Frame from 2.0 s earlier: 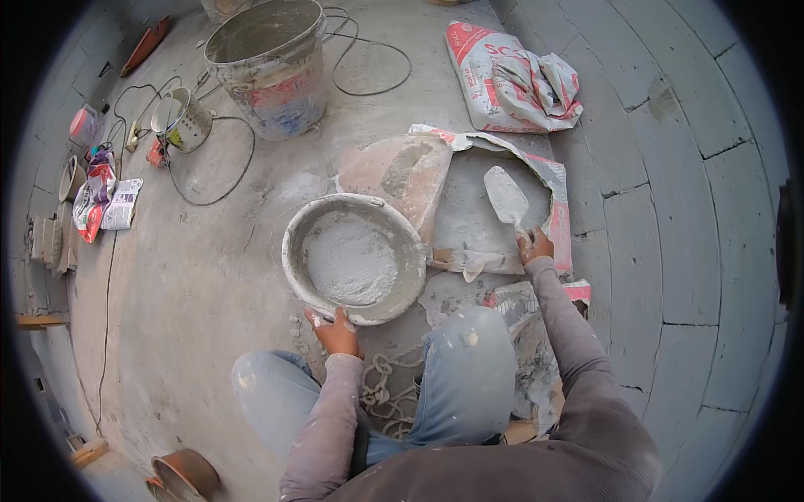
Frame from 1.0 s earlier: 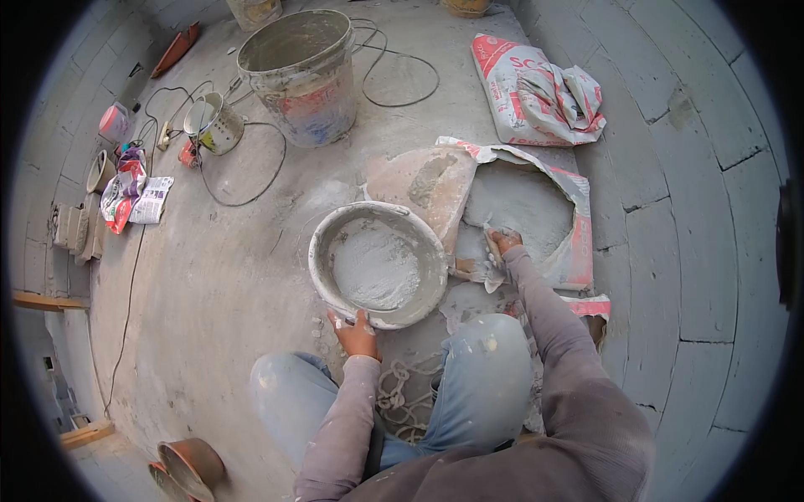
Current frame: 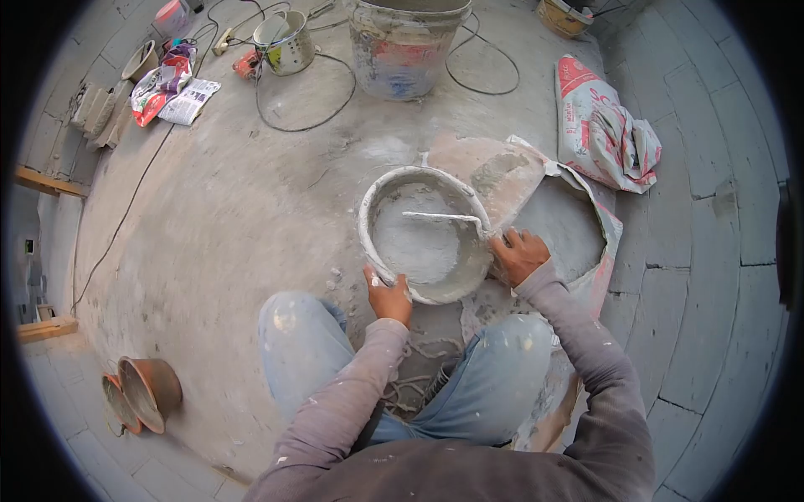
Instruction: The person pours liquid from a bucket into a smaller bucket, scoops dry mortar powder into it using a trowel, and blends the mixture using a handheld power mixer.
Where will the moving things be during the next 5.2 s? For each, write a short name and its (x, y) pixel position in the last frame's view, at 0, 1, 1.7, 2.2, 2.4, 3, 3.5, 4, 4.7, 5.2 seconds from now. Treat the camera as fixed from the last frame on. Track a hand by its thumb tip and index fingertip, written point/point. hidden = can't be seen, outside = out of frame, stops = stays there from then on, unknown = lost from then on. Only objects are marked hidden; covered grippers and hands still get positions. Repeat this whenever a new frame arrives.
trowel with wooden handle: (457, 218) (502, 258) (551, 233) (508, 212) (563, 248) (550, 264) stops
large mortar-stained bucket: (404, 38) (404, 38) (404, 38) (404, 38) (404, 38) (404, 38) (409, 42) (403, 22) (288, 131) (301, 180)
left hand: (399, 279)/(369, 261) (395, 279)/(368, 260) (402, 278)/(373, 261) (398, 278)/(371, 259) (391, 267)/(365, 247) (595, 145)/(463, 30) outside outside outside (335, 64)/(304, 71)
right hand: (504, 258)/(502, 243) (508, 238)/(512, 239) (570, 277)/(570, 279) (540, 267)/(547, 255) (562, 281)/(565, 284) (522, 157)/(463, 189) (439, 14)/(434, 37) outside/(430, 12) (255, 162)/(249, 177) (306, 267)/(292, 254)

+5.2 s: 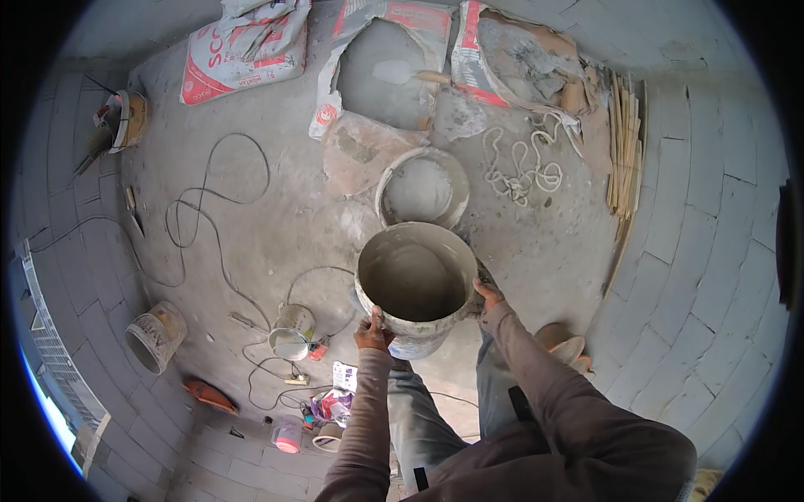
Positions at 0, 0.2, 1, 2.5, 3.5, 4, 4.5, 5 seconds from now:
large mortar-stained bucket: (416, 285) (415, 283) (420, 284) (276, 276) (259, 270) stops
red power mixer with paddle: (315, 351) (315, 351) (315, 351) (315, 351) (305, 350) (288, 410) outside (426, 432)
left hand: (375, 307)/(379, 318) (376, 300)/(380, 314) (382, 290)/(392, 306) (264, 332)/(273, 335) (309, 352)/(319, 348) (301, 419)/(306, 413) outside (474, 472)/(443, 467)
right hand: (476, 280)/(468, 284) (477, 277)/(468, 283) (482, 257)/(477, 266) (297, 283)/(303, 261) (449, 301)/(454, 288) (411, 357)/(415, 338) (441, 338)/(448, 319) (515, 309)/(509, 293)

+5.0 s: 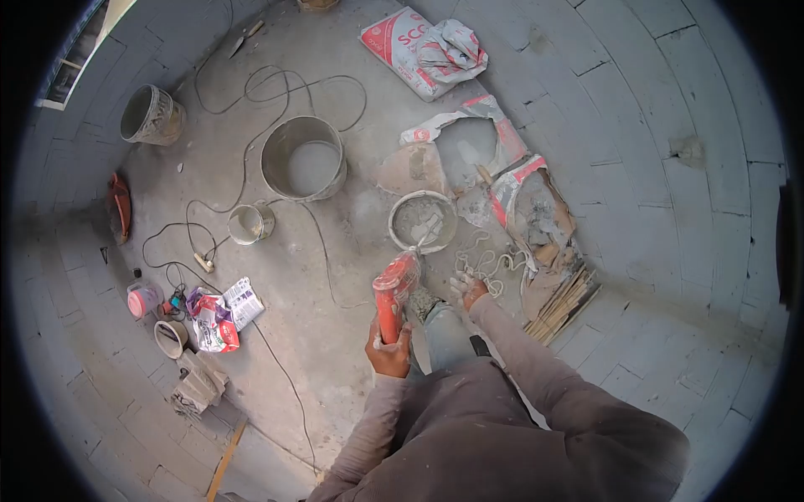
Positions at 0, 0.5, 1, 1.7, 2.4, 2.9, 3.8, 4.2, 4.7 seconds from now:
red power mixer with paddle: (397, 282) (446, 236) (441, 220) (450, 225) (455, 231) (442, 246) (435, 213) (447, 213) (452, 234)
left hand: (408, 327)/(390, 313) (461, 282)/(447, 259) (473, 247)/(460, 248) (478, 255)/(461, 257) (474, 266)/(461, 260) (469, 280)/(457, 275) (470, 235)/(458, 233) (482, 238)/(472, 235) (487, 263)/(476, 258)
right hand: (458, 284)/(456, 280) (447, 247)/(457, 248) (436, 227)/(442, 228) (445, 227)/(459, 228) (461, 233)/(470, 229) (441, 249)/(455, 243) (437, 212)/(446, 205) (452, 214)/(460, 211) (455, 238)/(467, 232)

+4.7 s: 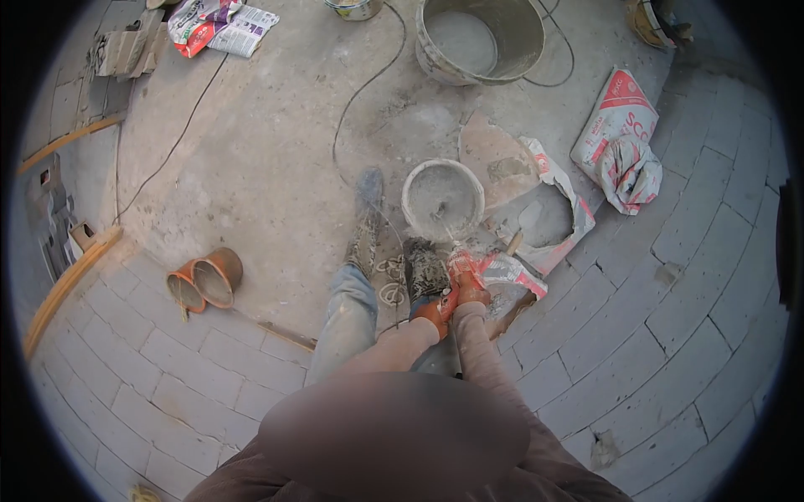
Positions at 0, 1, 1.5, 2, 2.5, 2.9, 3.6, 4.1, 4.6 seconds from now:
red power mixer with paddle: (462, 265) (469, 235) (459, 256) (460, 233) (466, 237) (476, 244) (456, 258) (460, 240) (464, 244)
left hand: (445, 323)/(443, 304) (457, 297)/(451, 277) (448, 315)/(442, 299) (456, 293)/(449, 276) (460, 299)/(453, 283) (465, 300)/(461, 285) (440, 311)/(437, 297) (454, 296)/(445, 281) (459, 303)/(448, 286)
right hand: (461, 273)/(469, 279) (468, 245)/(474, 244) (458, 265)/(465, 266) (460, 242)/(470, 241) (471, 248)/(476, 245) (476, 253)/(482, 252) (452, 263)/(462, 261) (456, 249)/(470, 251) (463, 254)/(473, 255)

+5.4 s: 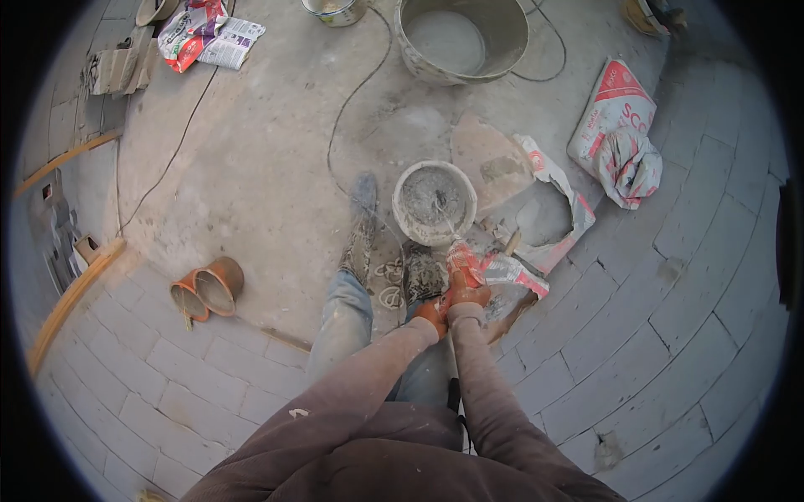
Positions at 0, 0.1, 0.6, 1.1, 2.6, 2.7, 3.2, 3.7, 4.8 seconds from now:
large mortar-stained bucket: (460, 38) (460, 38) (460, 38) (460, 38) (526, 39) (544, 85) (486, 280) (451, 283) (461, 279)
red power mixer with paddle: (462, 259) (459, 261) (445, 262) (407, 255) (359, 168) (362, 169) (380, 181) (415, 223) (420, 225)
left hand: (454, 320)/(447, 302) (453, 320)/(446, 303) (421, 314)/(415, 297) (370, 325)/(359, 315) (348, 206)/(344, 206) (345, 209)/(341, 210) (363, 228)/(357, 224) (379, 276)/(371, 268) (387, 270)/(382, 256)
right hand: (456, 270)/(467, 269) (454, 273)/(465, 272) (435, 265)/(451, 264) (474, 282)/(475, 278) (573, 86)/(564, 111) (603, 163)/(588, 175) (489, 342)/(500, 340) (450, 325)/(461, 326) (453, 306)/(478, 320)

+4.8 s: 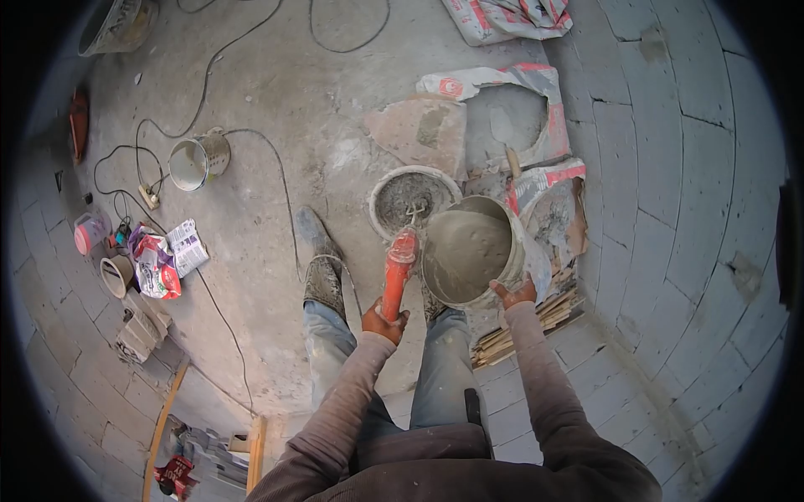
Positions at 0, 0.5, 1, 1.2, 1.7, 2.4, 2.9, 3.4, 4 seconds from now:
large mortar-stained bucket: (481, 254) (478, 252) (479, 253) (478, 252) (480, 253) (479, 254) (452, 221) (259, 74) (261, 89)
red power mixer with paddle: (401, 256) (398, 253) (397, 251) (398, 251) (403, 252) (394, 249) (366, 264) (378, 268) (411, 277)
left hand: (406, 314)/(395, 306) (405, 312)/(393, 303) (404, 311)/(390, 302) (404, 312)/(392, 302) (404, 311)/(394, 303) (398, 308)/(385, 296) (378, 317)/(369, 304) (380, 324)/(371, 312) (391, 327)/(386, 313)
right hand: (490, 286)/(528, 271) (490, 286)/(523, 272) (494, 287)/(526, 272) (490, 285)/(521, 268) (485, 281)/(518, 270) (512, 285)/(534, 274) (550, 277)/(550, 251) (299, 81)/(320, 78) (319, 127)/(344, 114)

